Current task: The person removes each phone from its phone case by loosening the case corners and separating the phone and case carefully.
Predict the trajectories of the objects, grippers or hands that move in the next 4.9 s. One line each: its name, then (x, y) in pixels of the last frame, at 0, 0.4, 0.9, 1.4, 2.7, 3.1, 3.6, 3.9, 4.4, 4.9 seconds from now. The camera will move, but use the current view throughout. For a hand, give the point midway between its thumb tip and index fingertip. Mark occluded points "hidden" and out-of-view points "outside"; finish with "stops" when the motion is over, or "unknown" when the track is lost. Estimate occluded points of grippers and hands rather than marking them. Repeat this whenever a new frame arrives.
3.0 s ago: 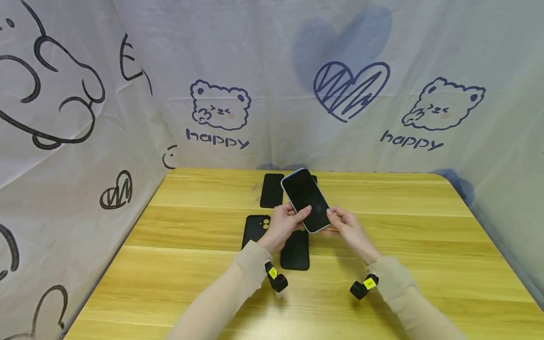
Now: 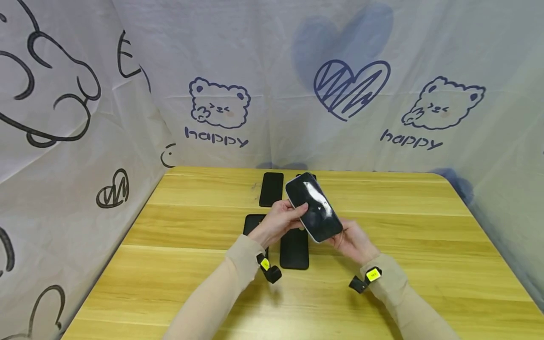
black smartphone: (314, 207) (309, 207) (312, 208) (310, 206) (312, 204) (313, 206) (323, 204) (339, 199) (360, 200) (366, 203)
light blue phone case: (313, 209) (308, 208) (311, 209) (307, 208) (306, 207) (308, 209) (312, 210) (317, 213) (333, 229) (340, 242)
left hand: (306, 204) (301, 203) (302, 206) (301, 204) (301, 202) (302, 205) (305, 207) (310, 209) (323, 220) (327, 232)

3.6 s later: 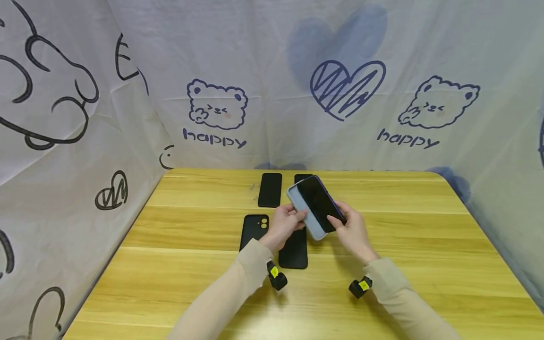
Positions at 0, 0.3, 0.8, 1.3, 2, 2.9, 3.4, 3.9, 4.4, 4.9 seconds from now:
black smartphone: (321, 203) (337, 198) (358, 199) (364, 202) (363, 203) (352, 195) (354, 196) (349, 194) stops
light blue phone case: (310, 210) (315, 212) (331, 228) (338, 241) (339, 246) stops
left hand: (303, 206) (308, 208) (321, 219) (325, 232) (321, 244) (322, 245) stops
right hand: (323, 207) (337, 203) (354, 203) (362, 205) (361, 205) (349, 196) stops

